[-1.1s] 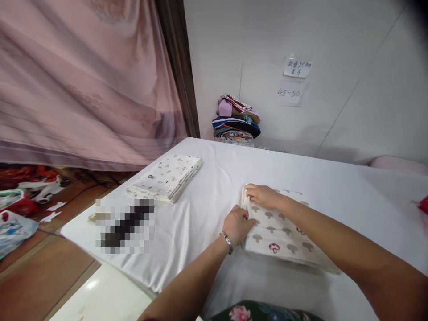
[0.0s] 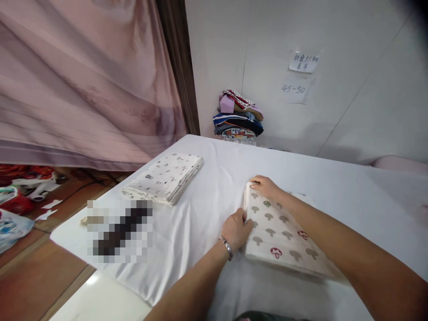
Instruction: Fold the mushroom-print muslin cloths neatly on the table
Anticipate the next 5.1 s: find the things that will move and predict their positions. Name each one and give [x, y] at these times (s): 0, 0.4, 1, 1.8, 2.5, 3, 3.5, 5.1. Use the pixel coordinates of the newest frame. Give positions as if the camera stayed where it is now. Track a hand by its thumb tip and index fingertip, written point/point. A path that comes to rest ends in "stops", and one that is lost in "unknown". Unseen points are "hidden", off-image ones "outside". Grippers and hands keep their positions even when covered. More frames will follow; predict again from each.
white mushroom-print muslin cloth: [284, 235] [283, 234] [282, 231] [290, 226] [290, 226] [290, 226] [282, 223] [284, 199]
left hand: [247, 221]/[245, 223] [247, 221]/[245, 218] [244, 220]/[245, 215] [243, 217]/[244, 215] [271, 203]/[267, 190] [255, 189]/[247, 181] [253, 187]/[254, 177] [262, 219]/[268, 217]
right hand: [251, 187]/[247, 184] [247, 187]/[244, 188] [242, 196]/[241, 185] [245, 255]/[244, 222] [243, 261]/[241, 233] [310, 257]/[294, 242] [312, 200]/[312, 196] [323, 230]/[310, 219]

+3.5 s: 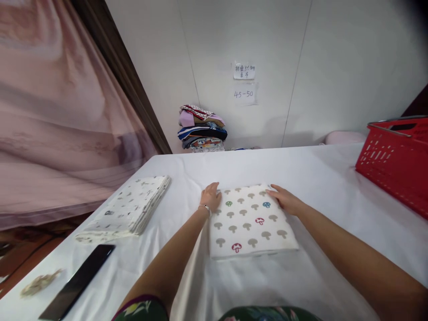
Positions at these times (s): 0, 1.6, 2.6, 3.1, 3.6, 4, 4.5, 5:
white mushroom-print muslin cloth: [249, 218] [245, 196] [245, 198] [246, 199] [245, 200] [248, 201] [261, 212] [262, 213]
left hand: [219, 193]/[219, 183] [228, 221]/[234, 217] [228, 224]/[232, 216] [227, 226]/[232, 220] [221, 220]/[223, 216] [222, 220]/[215, 212] [215, 209]/[216, 205] [230, 208]/[227, 205]
right hand: [266, 190]/[271, 186] [279, 213]/[269, 207] [263, 217]/[256, 214] [264, 223]/[255, 213] [257, 227]/[247, 215] [250, 222]/[239, 217] [296, 232]/[287, 221] [286, 211]/[294, 201]

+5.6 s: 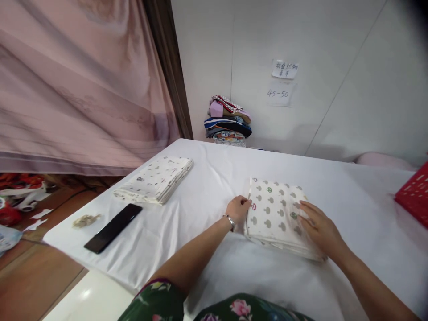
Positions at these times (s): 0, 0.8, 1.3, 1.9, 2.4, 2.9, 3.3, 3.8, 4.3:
left hand: [250, 202]/[250, 205] [252, 204]/[250, 205] [247, 218]/[245, 221] [250, 239]/[249, 230] [246, 232]/[247, 230] [243, 230]/[245, 229] [241, 228]/[243, 228] [246, 231]/[249, 224] [269, 234]/[268, 234]
right hand: [301, 216]/[297, 205] [263, 207]/[261, 197] [263, 237]/[254, 228] [260, 232]/[253, 233] [274, 242]/[265, 235] [316, 256]/[308, 246] [316, 256]/[309, 248] [312, 249]/[305, 246] [302, 242]/[294, 242]

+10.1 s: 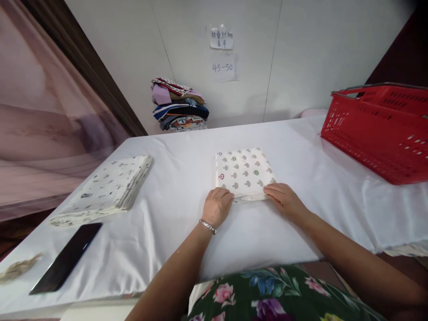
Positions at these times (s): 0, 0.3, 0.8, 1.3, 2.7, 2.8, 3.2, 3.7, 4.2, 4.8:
left hand: [232, 198]/[234, 198] [233, 198]/[235, 195] [233, 195]/[234, 195] [239, 197]/[242, 195] [241, 198]/[242, 195] [241, 197]/[241, 196] [243, 195]/[241, 195] [245, 198]/[245, 184] [231, 178]/[230, 169] [232, 180]/[229, 170]
right hand: [270, 196]/[262, 192] [268, 195]/[262, 190] [267, 193]/[261, 193] [269, 192]/[263, 192] [266, 197]/[260, 194] [266, 197]/[260, 194] [266, 199]/[258, 196] [254, 188]/[246, 180] [244, 193]/[237, 180] [248, 166]/[249, 158]

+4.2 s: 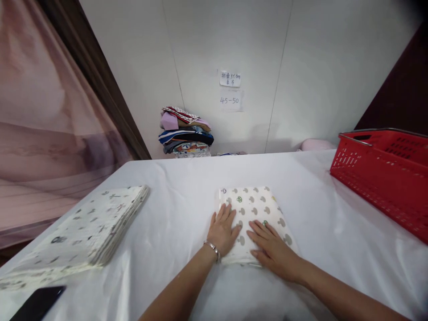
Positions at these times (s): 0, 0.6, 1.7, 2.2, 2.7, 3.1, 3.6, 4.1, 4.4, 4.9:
white mushroom-print muslin cloth: [254, 224] [254, 224] [242, 205] [240, 211] [239, 215] [237, 214] stops
left hand: [239, 225]/[237, 212] [239, 227]/[236, 212] [221, 200]/[208, 197] [217, 228]/[208, 217] [210, 228]/[210, 229] [209, 229]/[212, 230] [209, 230]/[212, 233] [209, 229]/[210, 227] [208, 231]/[211, 232] [211, 229]/[211, 235]
right hand: [255, 250]/[246, 230] [257, 208]/[258, 196] [264, 207]/[274, 193] [271, 226]/[273, 209] [218, 235]/[214, 232] [215, 228]/[212, 231] [212, 234]/[209, 232] [212, 234]/[210, 238] [223, 205]/[220, 199] [216, 198]/[218, 189]

